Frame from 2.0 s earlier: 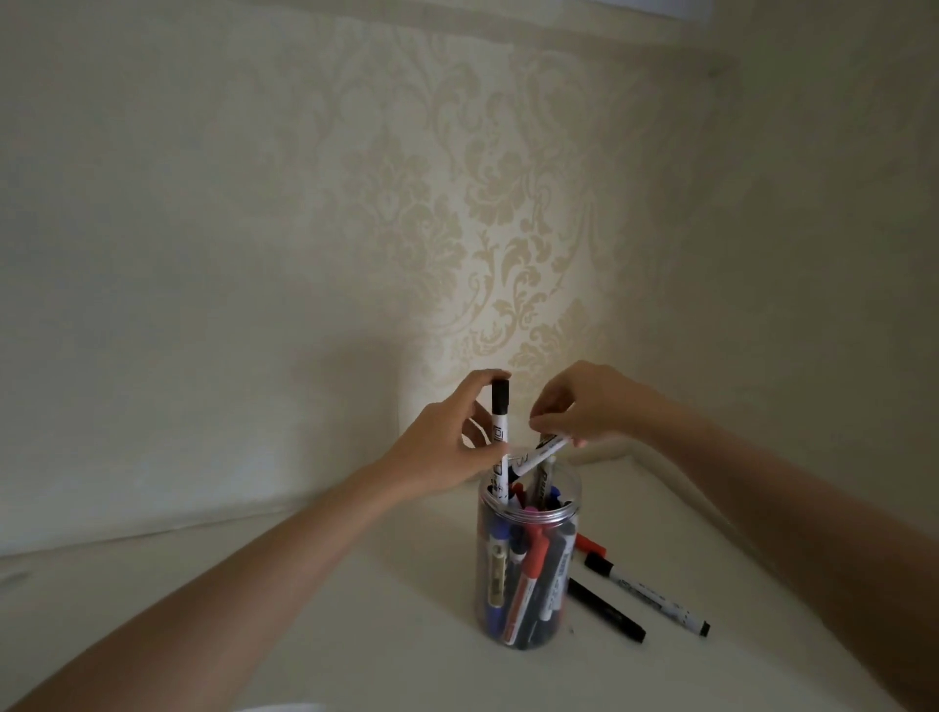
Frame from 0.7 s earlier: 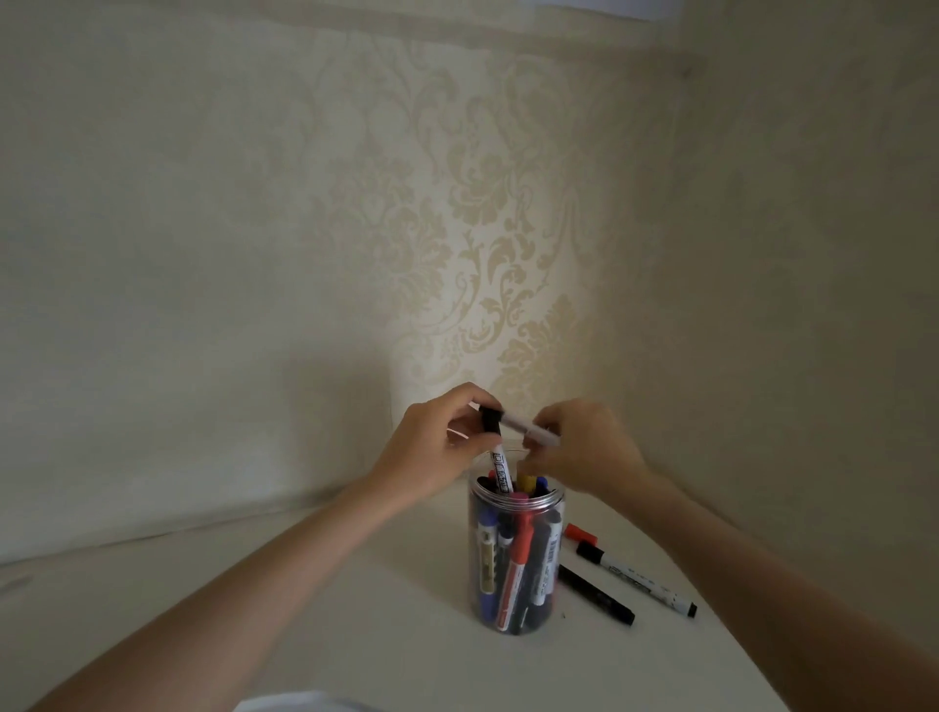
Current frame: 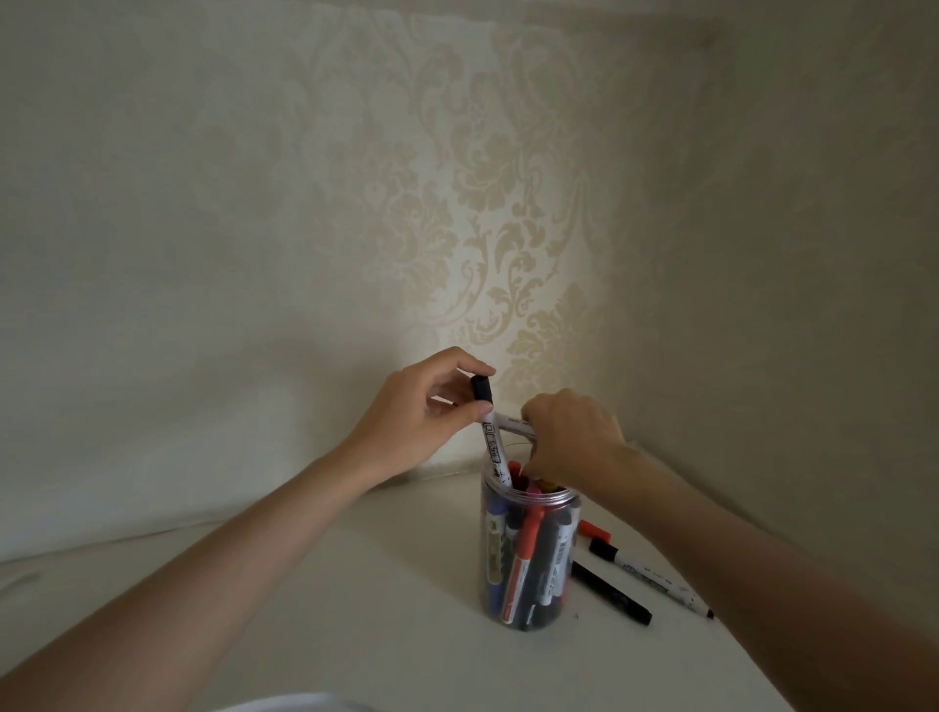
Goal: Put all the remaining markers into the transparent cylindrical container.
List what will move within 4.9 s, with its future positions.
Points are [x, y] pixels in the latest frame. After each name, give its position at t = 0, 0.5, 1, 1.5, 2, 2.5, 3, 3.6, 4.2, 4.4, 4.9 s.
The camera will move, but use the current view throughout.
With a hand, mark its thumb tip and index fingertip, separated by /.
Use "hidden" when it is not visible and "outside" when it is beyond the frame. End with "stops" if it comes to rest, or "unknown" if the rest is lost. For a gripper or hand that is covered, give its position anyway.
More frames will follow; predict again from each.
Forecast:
transparent cylindrical container: [528, 546] [536, 541] [537, 560] [535, 561] [533, 560] [534, 563] [532, 559] [532, 559] [532, 559] [531, 557] [512, 529]
white marker with black cap: [493, 436] [505, 433] [539, 489] hidden hidden hidden hidden hidden hidden hidden hidden
white marker with black cap: [525, 429] [583, 408] [623, 493] [621, 497] [622, 502] [627, 502] [579, 432] [553, 461] [529, 494] hidden hidden
white marker with black cap: [653, 578] [653, 578] [653, 578] [653, 578] [653, 578] [653, 578] [653, 578] [653, 578] [653, 578] [653, 578] [676, 584]
all-black marker: [607, 592] [607, 592] [607, 592] [607, 592] [607, 592] [607, 592] [607, 592] [607, 592] [607, 592] [607, 592] [664, 560]
left hand: [487, 408]/[492, 379] [495, 406]/[501, 378] [538, 455]/[539, 445] [528, 472]/[536, 460] [518, 476]/[522, 480] [558, 480]/[560, 472] [509, 459]/[513, 460] [498, 456]/[513, 453] [499, 452]/[511, 456] [539, 519]/[512, 464] [535, 500]/[491, 434]
right hand: [529, 449]/[531, 429] [547, 444]/[579, 470] [549, 580]/[568, 529] [547, 578]/[557, 522] [550, 578]/[558, 523] [562, 554]/[571, 527] [573, 414]/[588, 418] [540, 436]/[554, 425] [559, 396]/[568, 409] [634, 563]/[661, 542] [646, 556]/[661, 571]

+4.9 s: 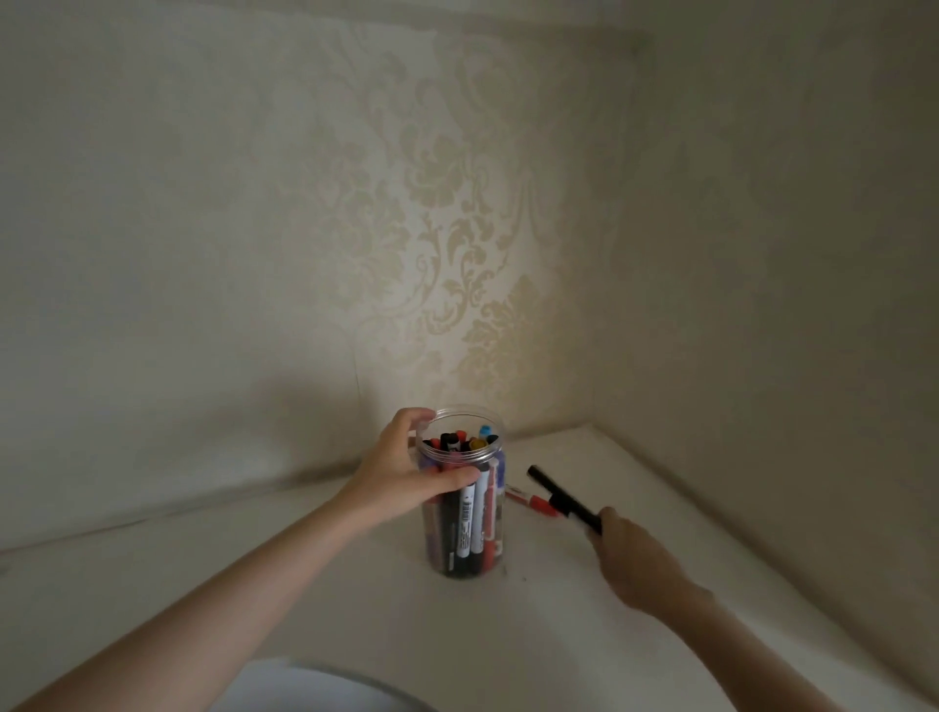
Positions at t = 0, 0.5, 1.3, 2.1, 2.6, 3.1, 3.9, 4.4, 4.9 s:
white marker with black cap: [590, 529] [539, 480] [444, 389] [434, 387] [430, 405] hidden hidden hidden hidden
all-black marker: [569, 502] [478, 369] [421, 392] [412, 394] [419, 379] [421, 383] [433, 385] [441, 397] [423, 391]
left hand: [478, 469]/[441, 413] [459, 343]/[458, 329] [438, 371]/[433, 353] [426, 374]/[423, 357] [423, 365]/[424, 343] [430, 363]/[431, 343] [441, 360]/[448, 328] [460, 371]/[483, 345] [429, 377]/[441, 353]
right hand: [586, 520]/[600, 532] [509, 405]/[508, 392] [479, 381]/[497, 381] [456, 358]/[479, 360] [447, 384]/[475, 381] [455, 429]/[469, 423] [520, 409]/[502, 403] [458, 532]/[463, 450] [450, 516]/[471, 423]

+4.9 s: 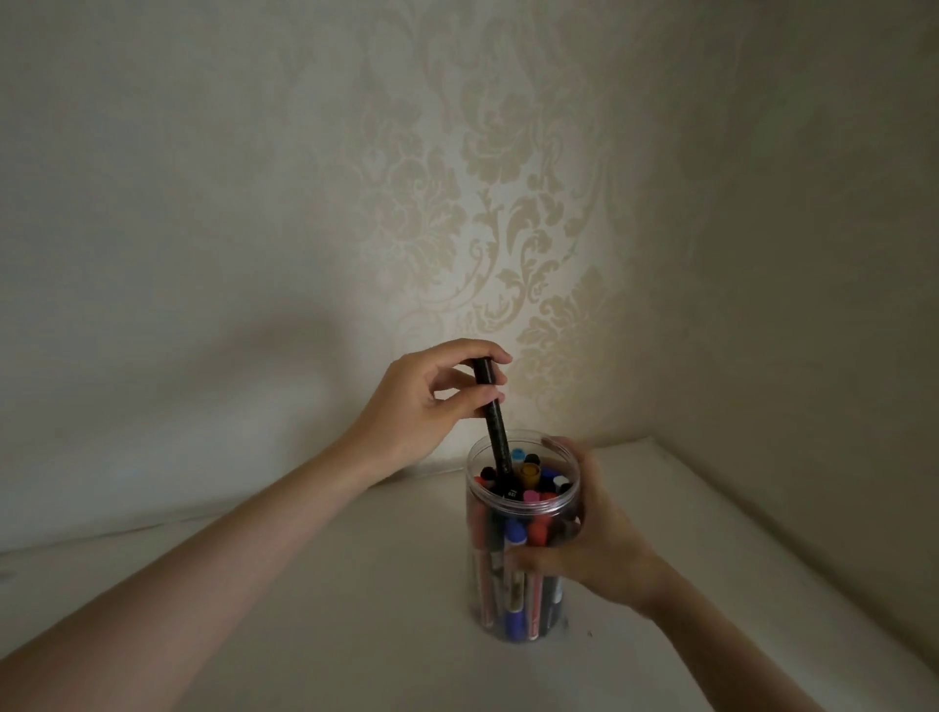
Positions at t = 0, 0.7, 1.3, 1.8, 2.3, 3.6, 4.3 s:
transparent cylindrical container: [521, 546] [523, 548] [518, 562] [521, 520] [507, 531] [482, 558] [480, 552]
all-black marker: [494, 420] [498, 433] [492, 378] [478, 455] [471, 493] hidden hidden
red-capped marker: [573, 569] [573, 569] hidden hidden hidden [574, 529] [485, 453]
left hand: [491, 394]/[508, 365] [508, 407]/[528, 374] [477, 335]/[484, 305] [465, 446]/[480, 416] [467, 489]/[487, 474] [465, 475]/[468, 467] [493, 593]/[481, 468]
right hand: [512, 568]/[535, 448] [536, 558]/[520, 443] [524, 612]/[525, 462] [500, 590]/[531, 465] [478, 610]/[517, 477] [591, 528]/[598, 536] [496, 419]/[496, 425]

